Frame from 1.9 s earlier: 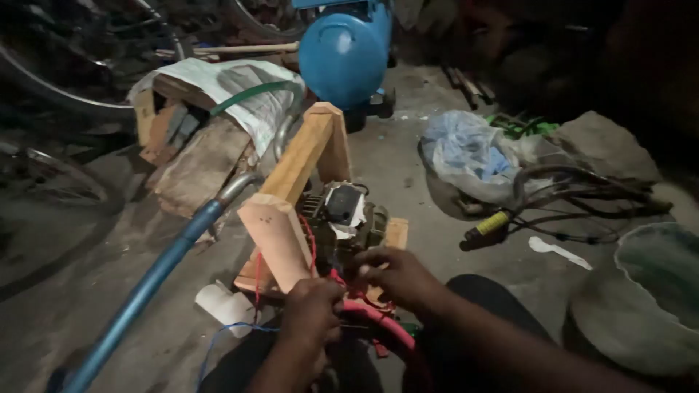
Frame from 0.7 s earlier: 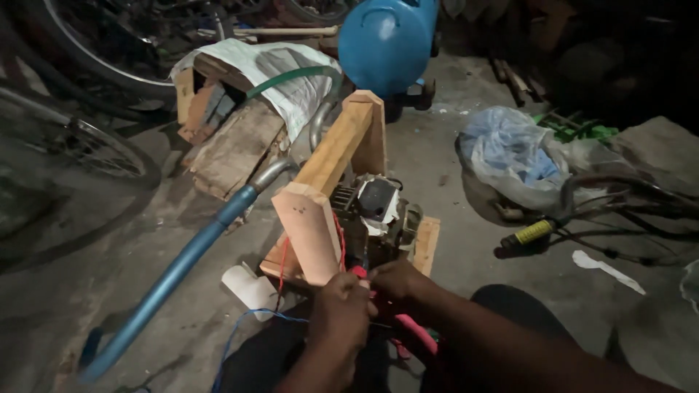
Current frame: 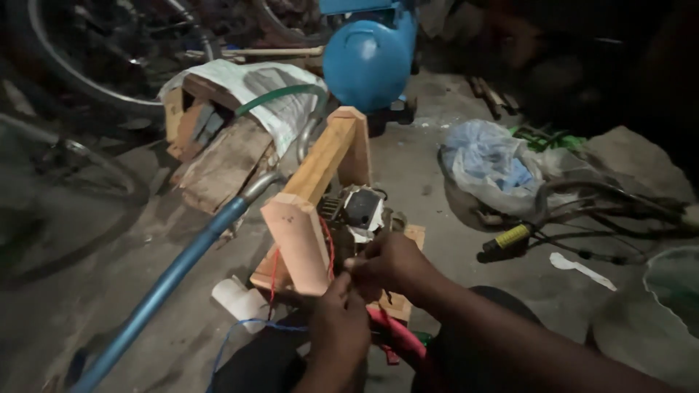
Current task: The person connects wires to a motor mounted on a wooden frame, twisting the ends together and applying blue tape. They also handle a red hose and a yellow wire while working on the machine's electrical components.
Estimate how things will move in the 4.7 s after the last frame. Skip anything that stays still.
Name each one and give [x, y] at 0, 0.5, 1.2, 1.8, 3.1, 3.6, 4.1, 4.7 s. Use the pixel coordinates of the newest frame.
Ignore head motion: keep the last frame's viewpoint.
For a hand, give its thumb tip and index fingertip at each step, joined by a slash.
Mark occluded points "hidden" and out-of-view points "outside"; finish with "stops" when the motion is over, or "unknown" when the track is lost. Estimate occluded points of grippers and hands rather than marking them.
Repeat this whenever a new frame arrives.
bundle of red, yellow and blue motor wires: [352, 266] [365, 277] [358, 285] [365, 279] [370, 274] [369, 274] [375, 292] [375, 284]
strip of red tape: [363, 271] [374, 264] [547, 253] hidden hidden hidden [472, 278] hidden
left hand: [355, 290]/[354, 275] [369, 290]/[358, 288] [354, 295]/[361, 285] [371, 294]/[368, 275] [380, 286]/[366, 280] [377, 283]/[373, 286] [374, 295]/[378, 293] [381, 287]/[372, 287]
right hand: [345, 266]/[355, 278] [387, 270]/[377, 274] [555, 270]/[573, 297] [495, 309]/[502, 298] [487, 301]/[495, 292] [486, 305]/[494, 299] [392, 288]/[384, 286] [383, 285]/[379, 284]

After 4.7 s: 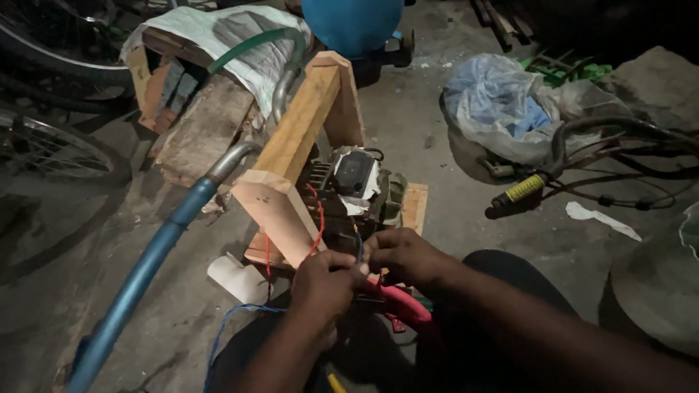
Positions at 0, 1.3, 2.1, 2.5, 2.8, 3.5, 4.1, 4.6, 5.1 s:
bundle of red, yellow and blue motor wires: [360, 260] [355, 257] [352, 268] [360, 280] [362, 279] [358, 281] [361, 288] [357, 281] [355, 276]
left hand: [366, 265]/[357, 264] [357, 270]/[358, 260] [346, 267]/[350, 267] [364, 292]/[374, 294] [359, 287]/[364, 288] [361, 305]/[368, 302] [364, 307]/[362, 312] [364, 301]/[353, 307] [358, 291]/[361, 291]
right hand: [369, 260]/[366, 259] [366, 253]/[366, 256] [358, 279]/[364, 283] [367, 291]/[375, 295] [369, 299]/[376, 296] [364, 292]/[369, 294] [372, 317]/[371, 309] [376, 345]/[400, 351] [388, 338]/[386, 334]

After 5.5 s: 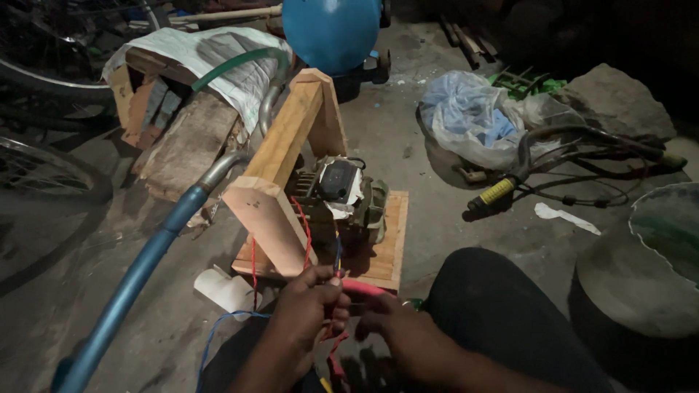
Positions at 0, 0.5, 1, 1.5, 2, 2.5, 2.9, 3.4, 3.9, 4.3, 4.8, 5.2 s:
bundle of red, yellow and blue motor wires: [337, 273] [345, 255] [345, 250] [351, 249] [340, 252] [339, 254] [335, 253] [343, 256] [346, 256] [348, 250] [351, 253] [355, 261]
left hand: [338, 282]/[342, 277] [349, 260]/[345, 275] [337, 259]/[336, 258] [347, 253]/[342, 262] [333, 252]/[335, 257] [329, 251]/[334, 256] [324, 246]/[330, 253] [336, 258]/[343, 252] [349, 265]/[345, 262] [347, 261]/[342, 260] [357, 280]/[357, 265] [346, 273]/[349, 262]
right hand: [376, 350]/[362, 314] [351, 261]/[348, 259] [353, 253]/[352, 257] [349, 253]/[352, 261] [345, 254]/[354, 257] [348, 248]/[352, 258] [343, 246]/[342, 259] [353, 246]/[348, 254] [364, 255]/[363, 252] [350, 260]/[351, 263] [357, 262]/[358, 267] [361, 262]/[360, 268]

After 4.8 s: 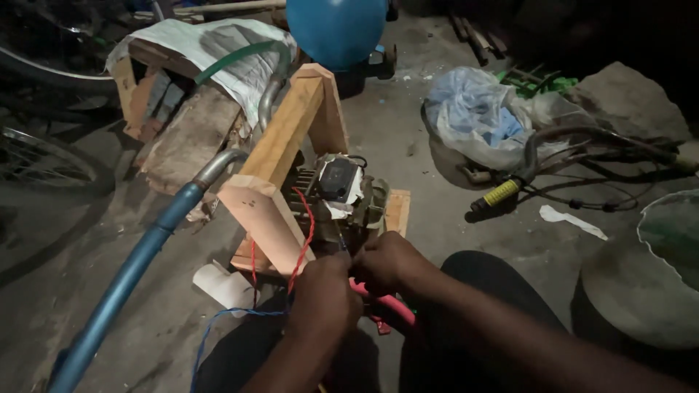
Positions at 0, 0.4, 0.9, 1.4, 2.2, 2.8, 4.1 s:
bundle of red, yellow and blue motor wires: [347, 258] [351, 266] [348, 261] [344, 257] [345, 252] [354, 244] [353, 261]
left hand: [352, 286]/[353, 271] [341, 279]/[344, 267] [341, 280]/[339, 271] [345, 272]/[341, 254] [336, 257]/[339, 254] [347, 238]/[347, 248] [353, 249]/[349, 255]
right hand: [354, 266]/[355, 271] [358, 267]/[356, 272] [356, 265]/[354, 266] [368, 258]/[360, 266] [352, 256]/[352, 255] [355, 265]/[361, 259] [358, 251]/[348, 240]

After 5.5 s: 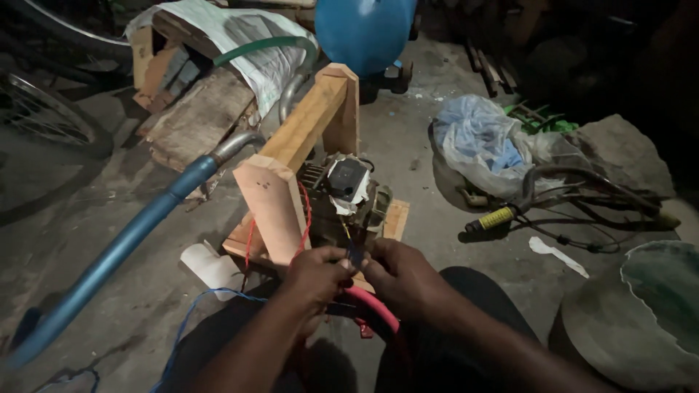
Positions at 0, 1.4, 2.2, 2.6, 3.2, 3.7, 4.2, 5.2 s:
bundle of red, yellow and blue motor wires: [354, 258] [346, 258] [356, 247] [360, 253] [360, 257] [356, 259] [355, 255] [324, 264]
left hand: [359, 260]/[357, 262] [350, 276]/[343, 258] [348, 269]/[352, 247] [355, 270]/[355, 247] [354, 266]/[358, 250] [357, 264]/[356, 252] [348, 267]/[353, 253] [332, 297]/[318, 287]
right hand: [362, 264]/[359, 262] [372, 266]/[373, 259] [357, 275]/[347, 258] [365, 268]/[374, 268] [374, 238]/[370, 251] [366, 250]/[357, 245] [367, 249]/[356, 247] [310, 272]/[334, 260]

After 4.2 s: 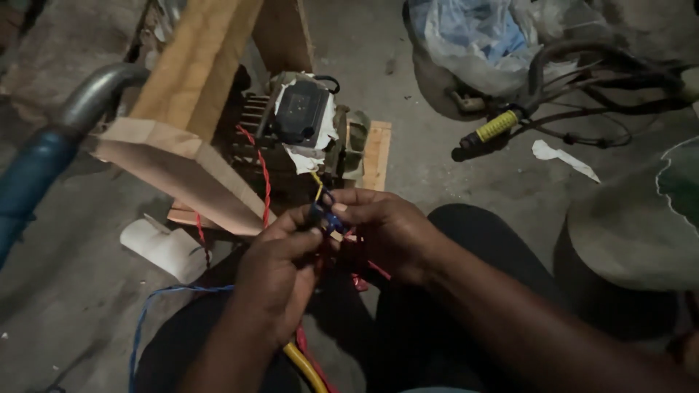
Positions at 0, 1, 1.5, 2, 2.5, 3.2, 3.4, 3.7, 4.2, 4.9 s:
bundle of red, yellow and blue motor wires: [324, 216] [283, 235] [296, 232] [307, 223] [302, 223] [302, 233] [300, 228] [296, 222] [308, 227] [299, 229]
left hand: [316, 232]/[322, 211] [303, 268]/[285, 256] [294, 265]/[299, 248] [308, 254]/[307, 249] [299, 257]/[312, 257] [296, 248]/[302, 248] [295, 241]/[302, 242] [280, 236]/[287, 241] [299, 245]/[298, 240] [281, 240]/[282, 227]
right hand: [339, 208]/[324, 206] [257, 260]/[293, 232] [350, 192]/[356, 192] [329, 219]/[328, 225] [322, 209]/[323, 229] [303, 223]/[299, 237] [305, 225]/[303, 236] [306, 226]/[304, 236] [309, 229]/[310, 237] [382, 187]/[380, 174]

